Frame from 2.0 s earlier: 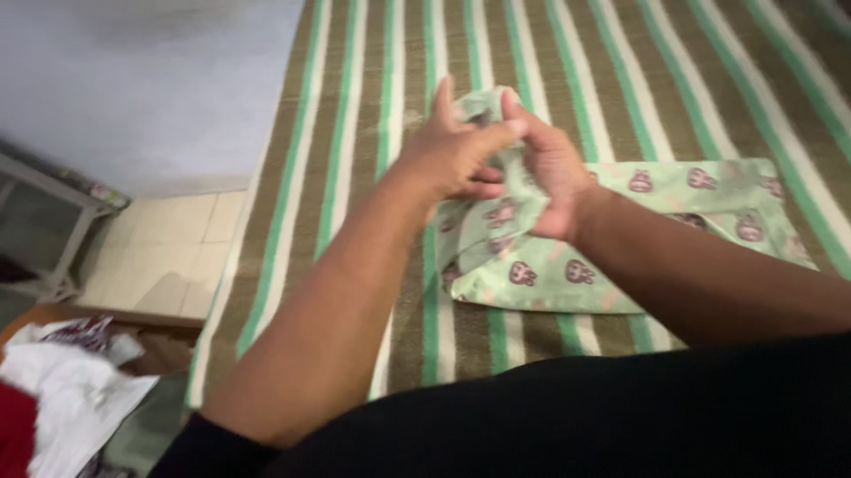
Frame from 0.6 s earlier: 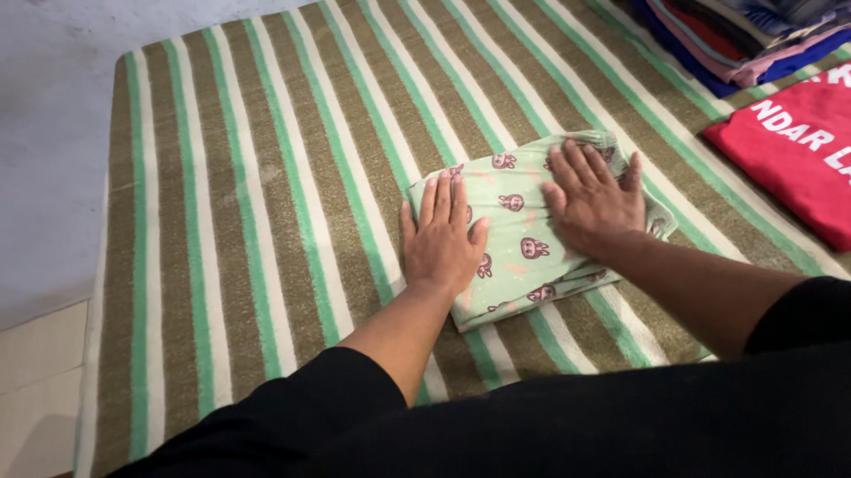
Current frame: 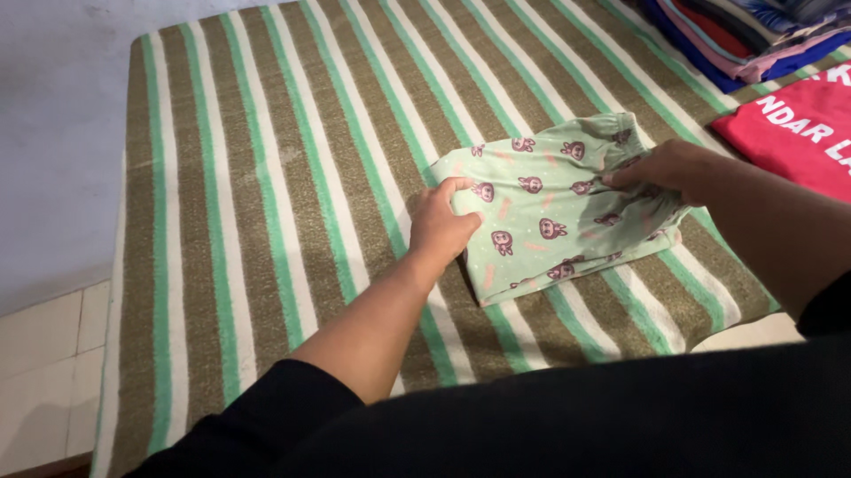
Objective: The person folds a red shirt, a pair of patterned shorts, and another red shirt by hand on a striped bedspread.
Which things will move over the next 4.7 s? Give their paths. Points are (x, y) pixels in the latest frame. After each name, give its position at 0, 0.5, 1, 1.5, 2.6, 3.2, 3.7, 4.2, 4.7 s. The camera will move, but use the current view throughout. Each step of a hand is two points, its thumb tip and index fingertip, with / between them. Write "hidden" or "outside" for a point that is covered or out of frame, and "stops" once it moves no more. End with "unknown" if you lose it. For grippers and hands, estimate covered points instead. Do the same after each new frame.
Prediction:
light green bunny-print shorts: (552, 208) (551, 203) (666, 147) outside outside outside outside hidden hidden
left hand: (474, 218)/(465, 184) (485, 229)/(463, 168) (569, 187)/(542, 118) (797, 162)/(762, 80) outside outside/(776, 82) (677, 156)/(606, 108) (435, 262)/(358, 235) (226, 406)/(124, 405)
right hand: (609, 182)/(626, 190) (611, 173)/(620, 181) (738, 113)/(747, 125) outside outside outside (728, 77)/(747, 24) (474, 182)/(474, 124) (258, 301)/(249, 234)

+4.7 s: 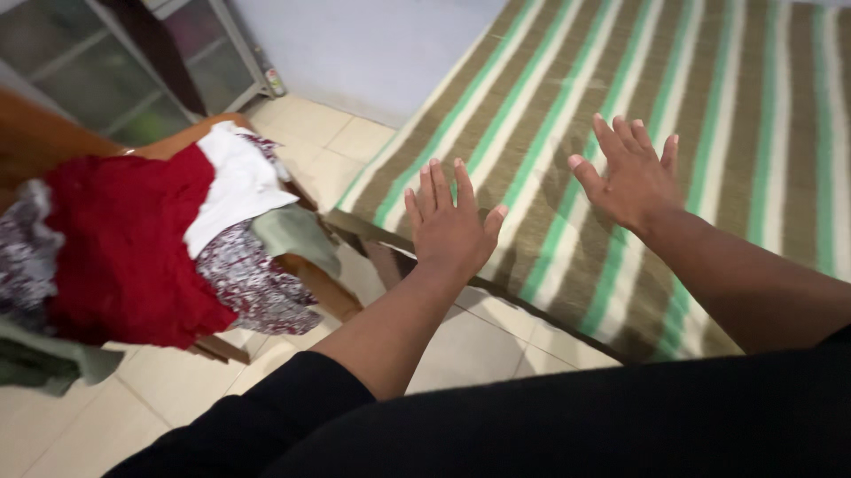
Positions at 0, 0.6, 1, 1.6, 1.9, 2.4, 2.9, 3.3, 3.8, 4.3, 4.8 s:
plain red long-sleeved shirt: (126, 246) (126, 246) (126, 246) (126, 246) (126, 246) (93, 189) (200, 193) (321, 165) (566, 194) (758, 273) (716, 373)
left hand: (503, 211)/(456, 162) (321, 200)/(265, 176) (213, 218)/(146, 207) (169, 226)/(109, 221) (168, 228)/(111, 224) (159, 210)/(77, 203) (289, 162)/(248, 71) (265, 117)/(246, 103) (524, 193)/(533, 196) (600, 274)/(584, 272) (590, 281)/(568, 262)
right hand: (575, 163)/(601, 117) (357, 154)/(364, 110) (238, 173)/(233, 138) (195, 201)/(204, 208) (179, 202)/(192, 210) (161, 166)/(149, 187) (239, 141)/(233, 164) (320, 109)/(293, 116) (605, 112)/(557, 111) outside/(830, 192) (836, 308)/(795, 336)

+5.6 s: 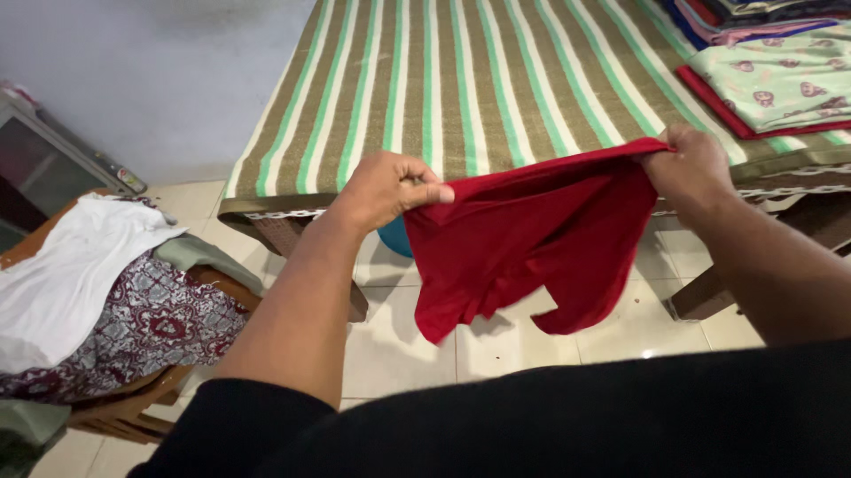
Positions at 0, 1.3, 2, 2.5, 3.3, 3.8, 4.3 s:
plain red long-sleeved shirt: (532, 236) (516, 233) (543, 224) (520, 218) (521, 226) (537, 233) (660, 218)
left hand: (448, 195)/(438, 194) (420, 164)/(421, 165) (440, 183)/(439, 165) (404, 113)/(397, 114) (376, 116)/(367, 116) (395, 209)/(397, 186) (592, 168)/(604, 158)
right hand: (644, 155)/(644, 154) (669, 135)/(669, 174) (705, 102)/(722, 135) (684, 162)/(683, 168) (709, 142)/(708, 156) (756, 129)/(757, 124) (813, 142)/(835, 138)

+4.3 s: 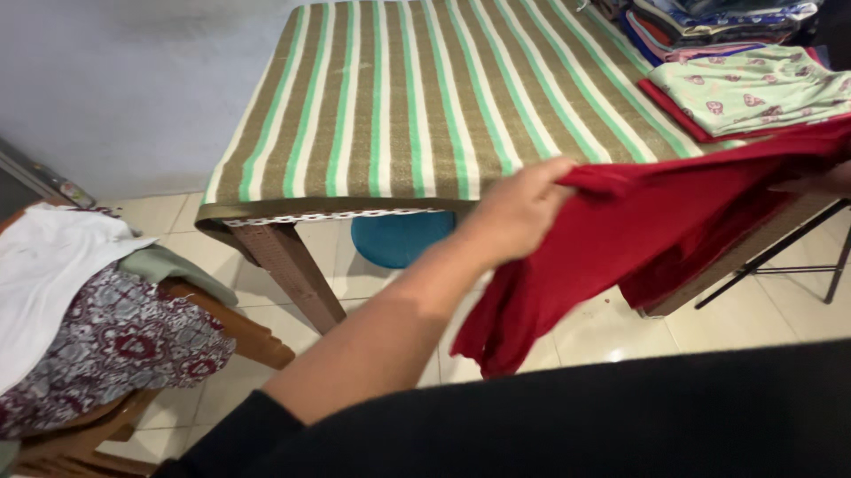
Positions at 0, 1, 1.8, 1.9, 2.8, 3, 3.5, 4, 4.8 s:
plain red long-sleeved shirt: (625, 232) (396, 172) (415, 163) (414, 160) (440, 157) (434, 159) (429, 164) (441, 185) (428, 178)
left hand: (566, 188)/(574, 178) (255, 177)/(251, 186) (289, 203)/(245, 200) (316, 209)/(265, 199) (329, 253)/(303, 238) (330, 267)/(303, 252) (389, 186)/(373, 169) (277, 151)/(260, 128) (269, 124)/(251, 99)
right hand: (746, 162)/(763, 159) (320, 74)/(333, 45) (588, 222)/(604, 217) (592, 225)/(605, 224) (592, 150)/(608, 165) (588, 182)/(609, 179) (510, 159)/(512, 137) (493, 81)/(496, 88) (445, 80)/(455, 73)

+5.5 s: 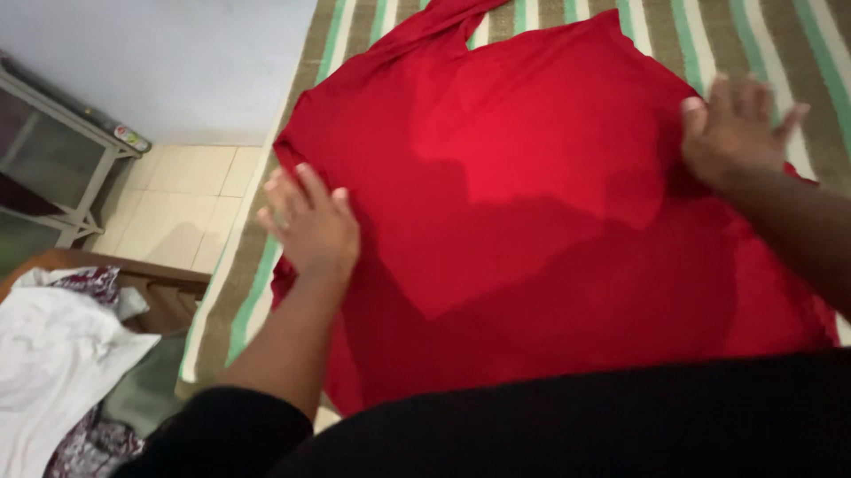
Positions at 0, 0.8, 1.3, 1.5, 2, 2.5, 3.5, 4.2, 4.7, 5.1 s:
plain red long-sleeved shirt: (519, 219) (515, 229) (532, 235) (521, 223) (534, 232) (515, 202) (496, 178) (501, 172) (502, 174) (494, 167)
left hand: (352, 191)/(316, 163) (373, 400)/(378, 368) (495, 428)/(465, 389) (514, 468)/(500, 441) outside (125, 294)/(154, 320) (327, 265)/(309, 245) (288, 250)/(273, 254) (406, 248)/(383, 204) (374, 207)/(363, 189)
right hand: (682, 109)/(706, 77) (763, 294)/(753, 245) (831, 346)/(788, 308) (840, 339)/(806, 318) (844, 236)/(818, 229) (792, 156)/(769, 174) (701, 174)/(725, 163) (714, 153)/(741, 168) (615, 198)/(618, 150) (605, 128)/(604, 101)

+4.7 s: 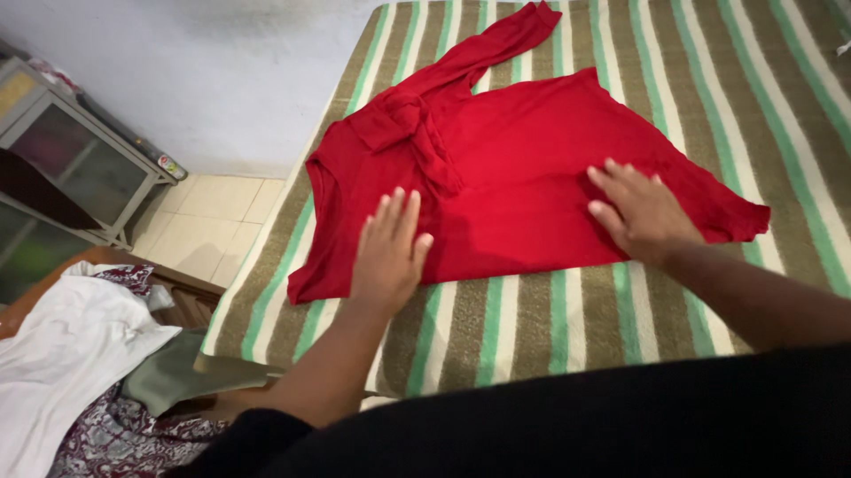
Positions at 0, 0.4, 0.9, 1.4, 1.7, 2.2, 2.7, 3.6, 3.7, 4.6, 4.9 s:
left hand: (421, 232)/(406, 194) (397, 201)/(390, 186) (381, 122)/(379, 115) (477, 111)/(496, 93) (460, 139)/(460, 122) (489, 155)/(496, 150) (459, 140)/(477, 138) (443, 197)/(457, 196) (435, 220)/(446, 215) (435, 195)/(426, 201) (437, 215)/(413, 184)
right hand: (599, 206)/(602, 169) (591, 149)/(591, 130) (467, 137)/(452, 143) (454, 78)/(460, 82) (487, 79)/(496, 69) (513, 62)/(514, 70) (610, 66)/(602, 60) (660, 192)/(645, 175) (655, 199)/(646, 174) (563, 203)/(571, 156) (539, 233)/(540, 191)

